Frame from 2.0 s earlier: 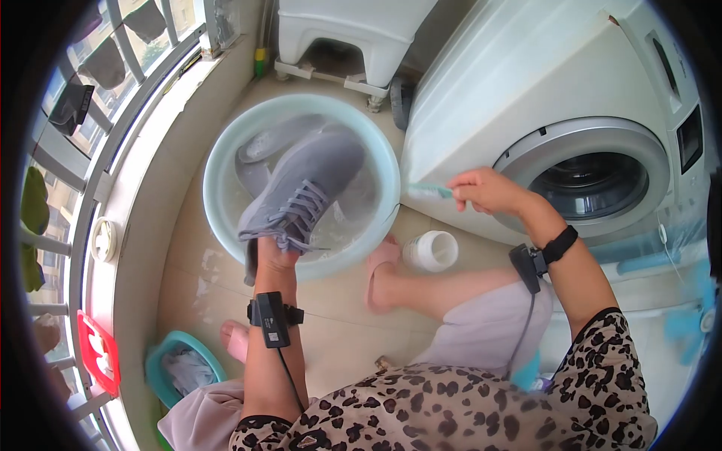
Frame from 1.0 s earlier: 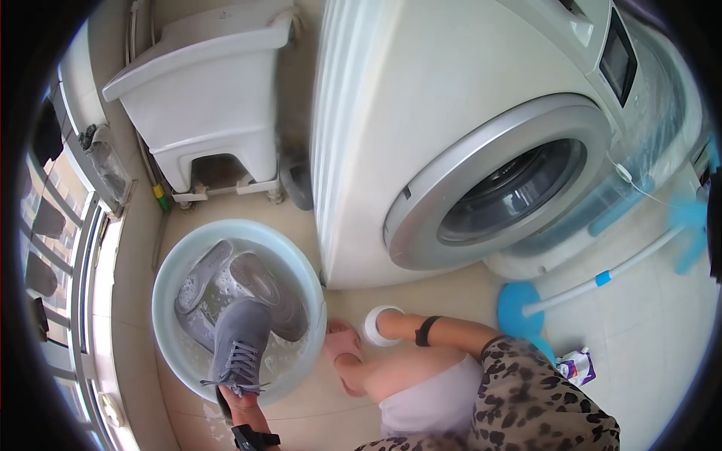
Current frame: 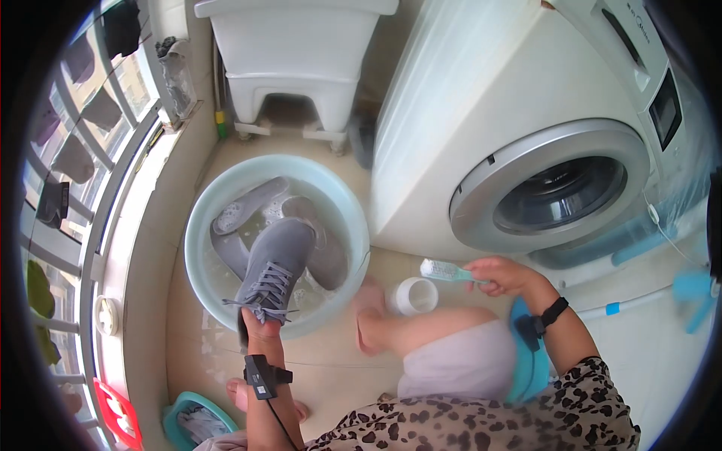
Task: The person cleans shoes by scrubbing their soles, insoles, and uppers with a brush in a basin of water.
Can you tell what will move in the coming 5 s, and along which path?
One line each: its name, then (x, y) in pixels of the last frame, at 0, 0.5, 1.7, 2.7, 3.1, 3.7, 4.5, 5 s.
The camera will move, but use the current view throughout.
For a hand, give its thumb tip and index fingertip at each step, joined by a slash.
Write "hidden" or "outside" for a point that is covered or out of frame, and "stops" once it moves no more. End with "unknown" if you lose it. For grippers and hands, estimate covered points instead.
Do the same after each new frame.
gray lace-up sneaker: (274, 271) (262, 277) (254, 297) (252, 298) (247, 271) (259, 264) (255, 278) (251, 267)
mint green scrub brush: (449, 272) (279, 268) (296, 236) (290, 245) (273, 284) (287, 247) (279, 232) (261, 307)
left hand: (244, 292)/(257, 277) (240, 277)/(261, 257) (275, 293)/(279, 285) (272, 289)/(276, 274) (238, 278)/(251, 256) (237, 277)/(248, 253) (248, 287)/(258, 267) (230, 286)/(241, 261)
right hand: (475, 275)/(461, 276) (318, 294)/(296, 271) (316, 260)/(305, 240) (307, 276)/(294, 256) (301, 304)/(284, 284) (299, 285)/(295, 275) (297, 256)/(288, 234) (290, 312)/(270, 289)

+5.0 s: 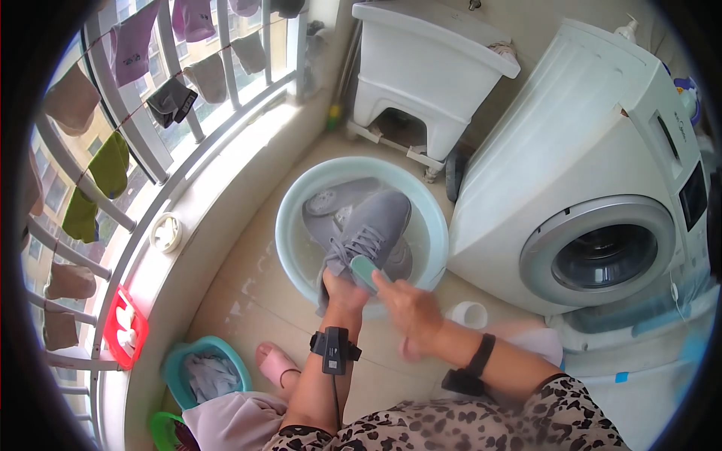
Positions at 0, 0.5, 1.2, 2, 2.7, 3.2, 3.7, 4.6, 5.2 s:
gray lace-up sneaker: (367, 239) (407, 244) (409, 250) (371, 265) (383, 262) (361, 271) (359, 272) (354, 270) (375, 265)
mint green scrub brush: (368, 273) (448, 228) (442, 213) (387, 251) (458, 226) (472, 319) hidden hidden (502, 269)
left hand: (341, 248)/(358, 231) (395, 259)/(409, 247) (425, 257)/(423, 243) (396, 251)/(393, 234) (403, 254)/(399, 236) (370, 270)/(366, 253) (371, 275)/(360, 260) (366, 272)/(356, 256) (395, 253)/(389, 235)
right hand: (391, 285)/(383, 260) (455, 205)/(442, 225) (441, 216)/(429, 219) (403, 271)/(393, 256) (470, 237)/(462, 226) (482, 325)/(483, 324) (451, 324)/(449, 323) (474, 356)/(470, 354) (522, 279)/(508, 276)

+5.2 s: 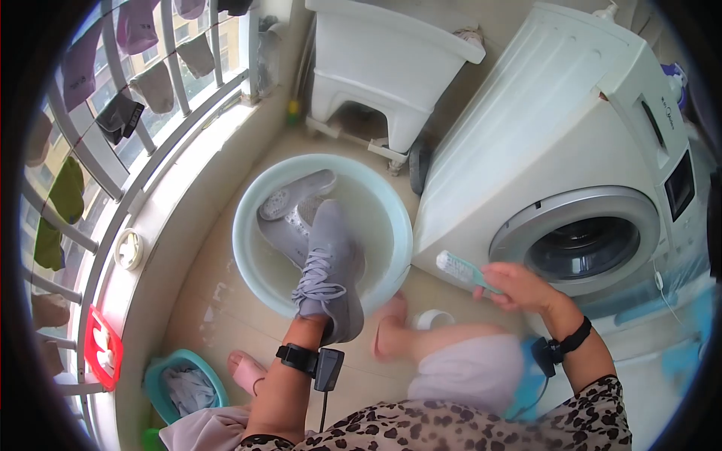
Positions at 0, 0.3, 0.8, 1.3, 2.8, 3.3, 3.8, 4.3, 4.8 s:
gray lace-up sneaker: (331, 271) (346, 271) (347, 289) (340, 286) (320, 285) (325, 283) (334, 288) (316, 278) (332, 276)
mint green scrub brush: (465, 272) (383, 264) (360, 233) (348, 271) (332, 275) (344, 266) (320, 254) (327, 307) (321, 304)
left hand: (351, 258)/(344, 238) (367, 260)/(363, 237) (360, 287)/(358, 263) (361, 290)/(364, 265) (345, 287)/(342, 264) (352, 293)/(350, 271) (346, 304)/(345, 285) (326, 299)/(329, 283) (324, 283)/(335, 270)
right hand: (488, 282)/(473, 279) (421, 284)/(404, 267) (387, 268)/(372, 247) (371, 297)/(359, 282) (356, 303)/(346, 288) (367, 296)/(356, 277) (338, 281)/(329, 264) (362, 336)/(344, 315) (358, 332)/(332, 313)

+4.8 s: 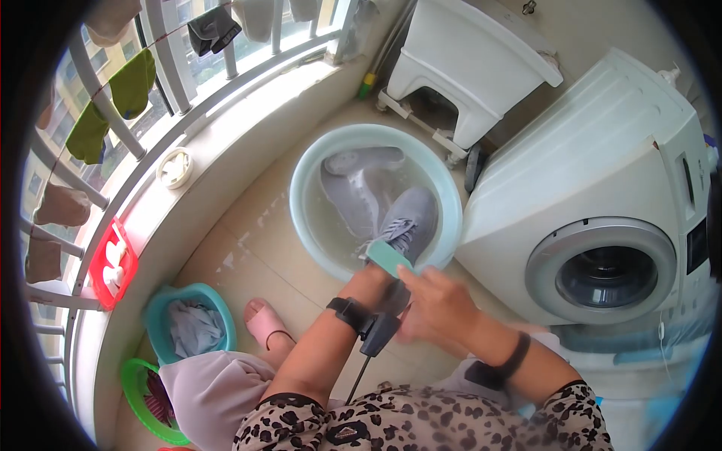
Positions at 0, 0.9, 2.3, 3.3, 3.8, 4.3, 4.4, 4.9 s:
gray lace-up sneaker: (402, 237) (373, 236) (339, 249) (363, 265) (373, 267) (374, 266) (368, 266) (362, 244)
mint green scrub brush: (389, 259) (384, 249) (429, 230) (378, 235) (374, 221) (357, 230) (378, 221) (389, 233)
left hand: (394, 240)/(403, 233) (381, 220)/(393, 219) (325, 230)/(341, 229) (347, 239)/(361, 241) (357, 241)/(370, 241) (378, 253)/(380, 237) (373, 260)/(379, 245) (352, 237)/(354, 234)
right hand: (416, 295)/(399, 270) (401, 290)/(396, 269) (432, 243)/(431, 243) (399, 252)/(388, 240) (385, 237)/(381, 228) (373, 238)/(366, 226) (390, 228)/(385, 224) (397, 248)/(394, 250)

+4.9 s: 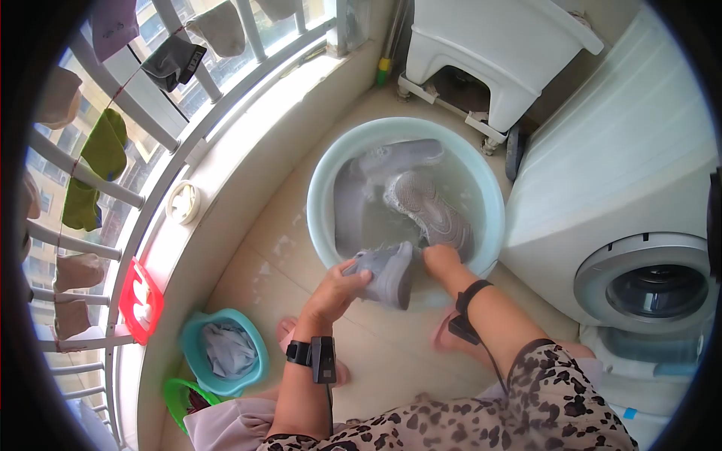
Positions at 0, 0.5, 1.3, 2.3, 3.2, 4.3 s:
gray lace-up sneaker: (384, 275) (402, 233) (412, 243) (380, 237) (370, 234) (365, 239)
mint green scrub brush: (423, 242) (405, 250) (384, 239) (404, 231) (352, 229) (389, 231)
left hand: (369, 271)/(376, 261) (375, 231)/(394, 225) (360, 242)/(393, 233) (364, 236)/(374, 226) (334, 245)/(350, 241) (356, 234)/(357, 227)
right hand: (432, 260)/(430, 260) (435, 283)/(420, 265) (401, 272)/(392, 251) (420, 262)/(412, 240) (362, 257)/(360, 235) (405, 262)/(399, 241)

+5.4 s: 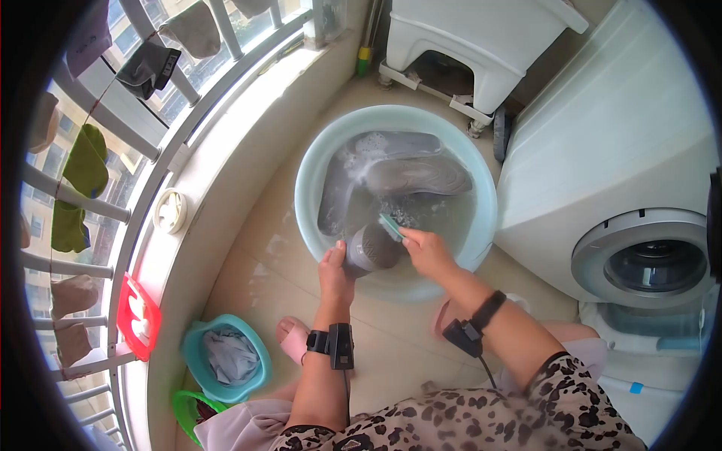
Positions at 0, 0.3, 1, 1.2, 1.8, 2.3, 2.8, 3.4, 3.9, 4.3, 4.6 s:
gray lace-up sneaker: (370, 244) (381, 258) (400, 246) (403, 247) (401, 258) (402, 255) (409, 244) (411, 235) (410, 238) (425, 221) (412, 225)
mint green scrub brush: (391, 228) (408, 229) (419, 233) (425, 239) (386, 234) (390, 213) (406, 197) (417, 223) (423, 223) (403, 232) (417, 233)
left hand: (341, 241)/(350, 244) (361, 246)/(365, 247) (402, 270)/(404, 263) (405, 271)/(401, 275) (401, 265)/(401, 270) (401, 266)/(399, 271) (411, 254)/(403, 252) (397, 257)/(396, 259) (377, 246)/(369, 242) (384, 248)/(378, 247) (390, 257)/(382, 259)
right hand: (407, 244)/(401, 231) (418, 238)/(415, 228) (434, 247)/(431, 244) (449, 249)/(441, 243) (405, 238)/(400, 235) (402, 226)/(396, 221) (423, 206)/(418, 203) (431, 239)/(425, 230) (432, 234)/(429, 227) (421, 252)/(416, 241) (426, 253)/(422, 237)

